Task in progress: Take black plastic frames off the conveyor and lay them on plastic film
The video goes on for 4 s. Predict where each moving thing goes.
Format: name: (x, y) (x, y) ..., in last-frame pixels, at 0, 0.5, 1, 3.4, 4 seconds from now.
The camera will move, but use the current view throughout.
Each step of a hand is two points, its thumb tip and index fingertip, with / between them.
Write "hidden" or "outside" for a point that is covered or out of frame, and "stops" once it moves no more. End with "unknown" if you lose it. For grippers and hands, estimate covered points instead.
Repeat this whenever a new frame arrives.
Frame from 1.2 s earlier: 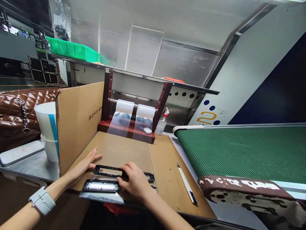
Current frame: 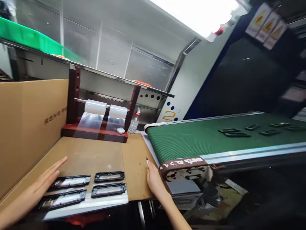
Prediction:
white utility knife: (149, 167) (143, 168) (135, 168) hidden hidden
right hand: (149, 169)/(145, 159) (150, 170)/(145, 159) (137, 171)/(131, 163) (78, 190)/(72, 183) (78, 192)/(74, 186)

